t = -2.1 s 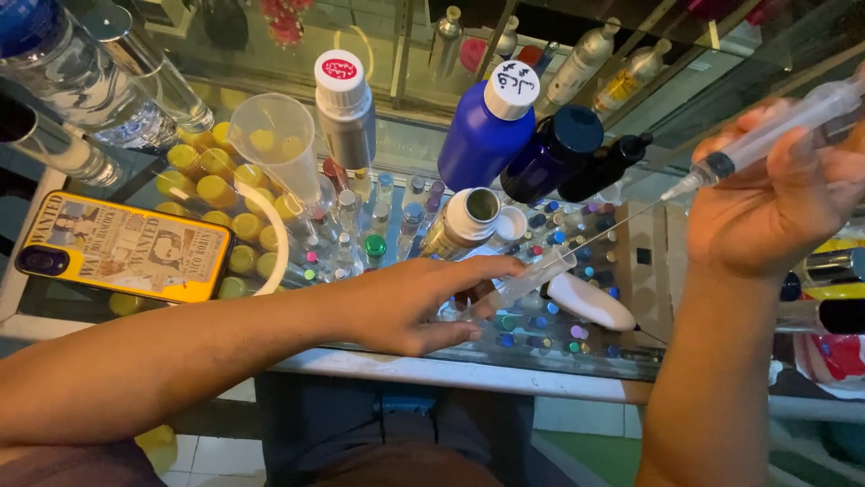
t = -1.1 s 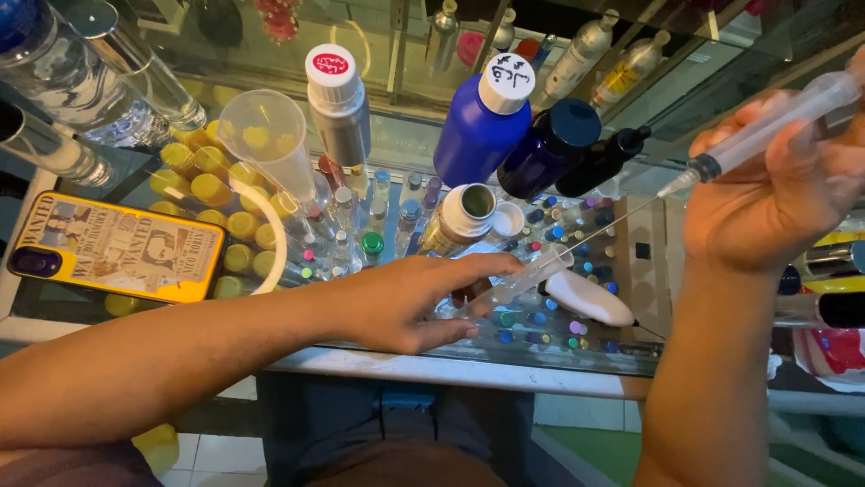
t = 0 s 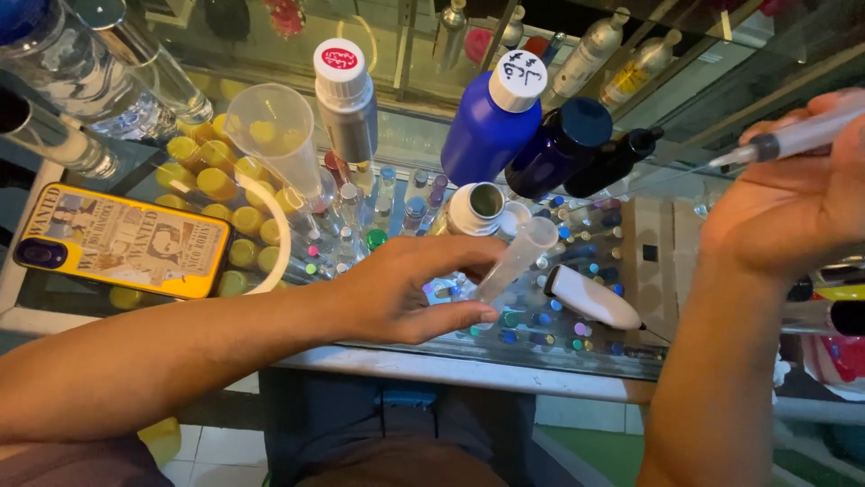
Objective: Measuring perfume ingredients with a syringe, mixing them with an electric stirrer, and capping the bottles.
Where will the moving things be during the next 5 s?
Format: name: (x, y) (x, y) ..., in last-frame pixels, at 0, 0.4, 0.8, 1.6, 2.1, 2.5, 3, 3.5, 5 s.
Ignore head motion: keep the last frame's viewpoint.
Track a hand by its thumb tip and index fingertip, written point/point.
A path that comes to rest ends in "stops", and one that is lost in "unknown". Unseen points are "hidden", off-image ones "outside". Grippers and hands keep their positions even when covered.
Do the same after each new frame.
clear syringe with needle: (800, 138) (746, 156) hidden hidden hidden hidden hidden hidden hidden
narrow plastic graduated cylinder: (511, 265) (503, 251) (509, 326) (496, 321) (512, 331) (591, 277) (587, 261) (610, 243) (596, 210)
clear plastic beaker: (278, 137) (278, 137) (278, 137) (278, 137) (278, 137) (278, 137) (278, 137) (444, 153) (448, 205)
left hand: (488, 320)/(509, 262) (484, 304)/(499, 253) (482, 341)/(502, 313) (489, 352)/(502, 314) (494, 359)/(505, 318) (367, 236)/(334, 213) (337, 190)/(252, 99) (476, 214)/(470, 108) (467, 242)/(467, 172)
right hand: (847, 138)/(827, 114) (743, 158)/(758, 143) (568, 242)/(538, 186) (577, 254)/(587, 241) (535, 355)/(507, 319) (607, 284)/(594, 259) (601, 257)/(585, 235) (620, 237)/(598, 216) (593, 206)/(572, 164)

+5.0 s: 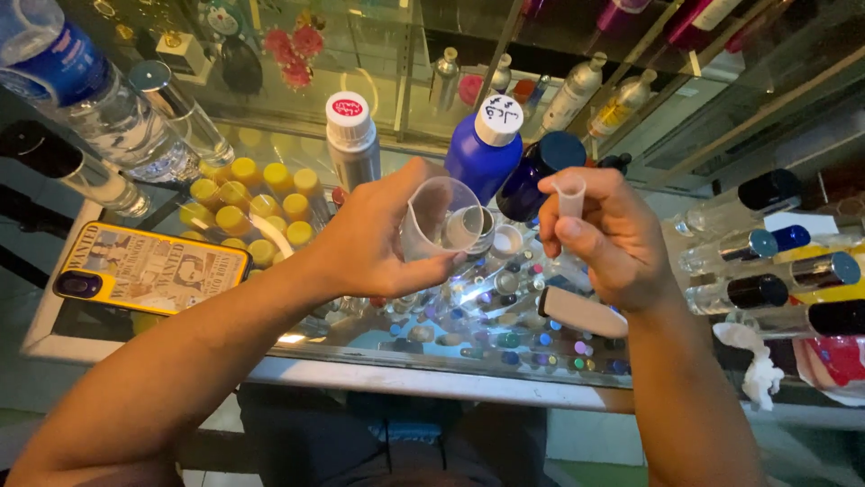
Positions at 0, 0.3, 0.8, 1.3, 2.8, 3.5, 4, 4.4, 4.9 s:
clear plastic beaker: (438, 222) (437, 220) (441, 223) (441, 222) (436, 213) (436, 210) (429, 202) (437, 209) (442, 211)
left hand: (457, 254)/(454, 194) (458, 256)/(455, 195) (457, 258)/(456, 198) (457, 256)/(457, 194) (454, 245)/(449, 186) (455, 244)/(445, 190) (449, 237)/(444, 174) (456, 245)/(449, 181) (461, 247)/(455, 177)
right hand: (566, 220)/(546, 185) (561, 218)/(546, 182) (565, 218)/(551, 180) (547, 219)/(548, 185) (553, 221)/(562, 183) (560, 214)/(567, 177) (555, 209)/(562, 177) (545, 212)/(549, 182) (538, 217)/(555, 192)

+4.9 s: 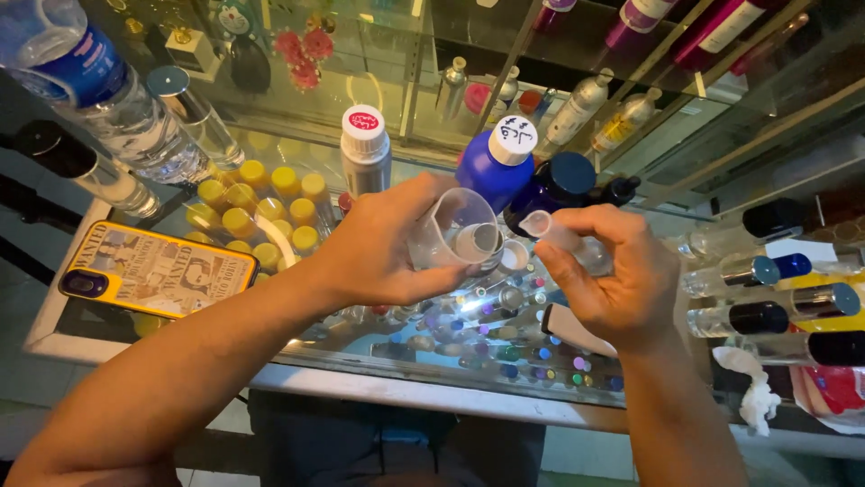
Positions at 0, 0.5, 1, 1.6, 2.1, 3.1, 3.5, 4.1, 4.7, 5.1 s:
narrow plastic graduated cylinder: (565, 241) (553, 236) (561, 228) stops
right hand: (548, 239)/(566, 216) (537, 230)/(554, 223) (547, 223)/(560, 217) (554, 220)/(562, 215) (556, 220)/(562, 217) (557, 216)/(559, 211) (557, 216)/(558, 212) (559, 218)/(556, 217) (566, 215)/(560, 219) (596, 215)/(565, 223)

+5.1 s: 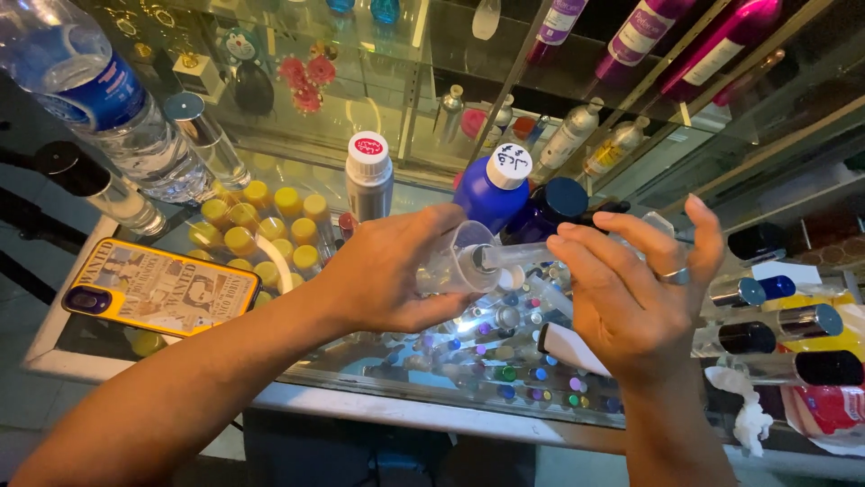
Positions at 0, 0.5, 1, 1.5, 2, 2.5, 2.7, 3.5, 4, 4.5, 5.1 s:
narrow plastic graduated cylinder: (561, 249) (558, 250) (552, 247) (574, 266) (485, 360) (481, 364) (480, 362) (484, 356) (487, 355) (487, 358) (498, 358)
clear plastic beaker: (458, 260) (457, 259) (456, 263) (441, 251) (383, 221) (339, 236) stops
left hand: (474, 299)/(469, 220) (472, 300)/(469, 220) (471, 300)/(468, 225) (466, 296)/(463, 205) (413, 281)/(414, 182) (374, 273)/(341, 187) (380, 297)/(303, 183) (305, 449)/(285, 426) (319, 419)/(298, 406) (330, 409)/(311, 399) (318, 413)/(314, 401)
right hand: (588, 235)/(559, 243) (576, 236)/(551, 247) (572, 236)/(569, 239) (564, 281)/(602, 234) (487, 387)/(482, 355) (478, 387)/(486, 354) (481, 385)/(476, 349) (481, 372)/(479, 354) (485, 375)/(481, 354) (485, 380)/(484, 357) (492, 375)/(488, 360)

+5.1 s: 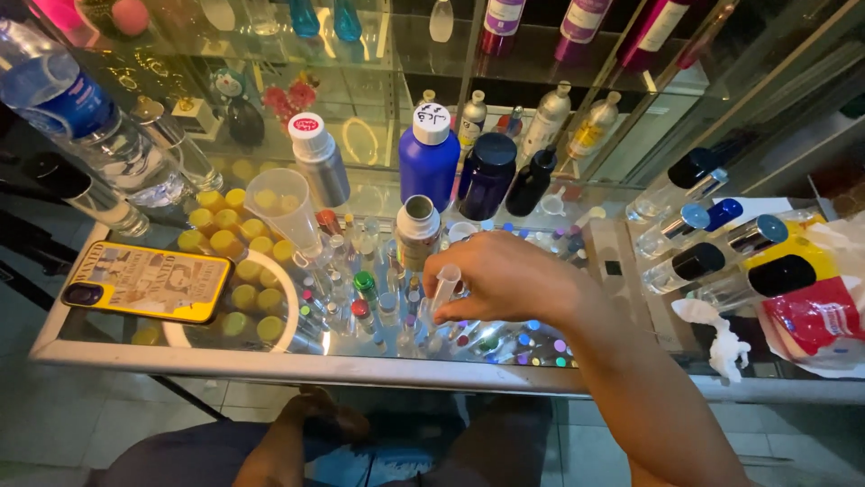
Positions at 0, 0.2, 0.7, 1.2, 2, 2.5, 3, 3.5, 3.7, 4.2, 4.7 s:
small translucent bottle plug: (553, 204) (553, 204) (553, 204) (522, 209) (470, 218) (427, 204) (435, 206) (436, 211) (435, 211) stops
left hand: (327, 414)/(323, 405) (330, 407)/(327, 396) (359, 435)/(352, 429) (337, 484)/outside (422, 245)/(414, 184) (430, 243)/(417, 193) (428, 239)/(421, 188) (425, 237)/(411, 182) (429, 236)/(418, 187) (432, 241)/(424, 190) (430, 245)/(418, 183)
right hand: (436, 315)/(433, 302) (437, 317)/(431, 304) (437, 330)/(418, 293) (500, 236)/(488, 231) (464, 232)/(448, 196) (415, 215)/(419, 185) (427, 190)/(425, 186) (435, 195)/(431, 191) (432, 195)/(429, 190) (432, 181)/(428, 174) (461, 248)/(471, 253)

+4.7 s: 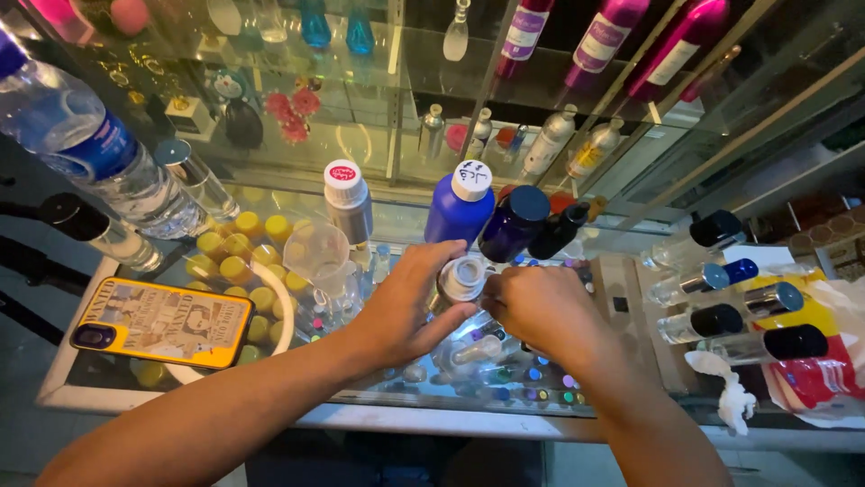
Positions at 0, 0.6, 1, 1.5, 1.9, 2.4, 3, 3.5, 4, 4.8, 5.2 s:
small aluminium bottle with yellow label: (458, 284) (458, 290) (455, 284) (455, 292) (458, 296) (458, 295) (458, 297) stops
white screw cap: hidden (503, 265) (484, 263) (468, 273) (474, 277) (475, 277) (474, 279) stops
left hand: (471, 308)/(463, 247) (470, 316)/(467, 258) (468, 311)/(462, 252) (464, 314)/(468, 254) (466, 316)/(471, 255) (464, 317)/(470, 256) (463, 319)/(472, 257) (463, 322)/(474, 261) (465, 320)/(473, 260) (465, 322)/(473, 262) (465, 327)/(472, 262)
right hand: (493, 301)/(500, 303) (490, 287)/(512, 247) (486, 285)/(494, 251) (490, 283)/(469, 262) (478, 281)/(473, 255) (484, 283)/(472, 260) (490, 294)/(471, 277) (490, 298)/(472, 276) (481, 287)/(482, 262) (478, 297)/(473, 270) (478, 290)/(477, 269)

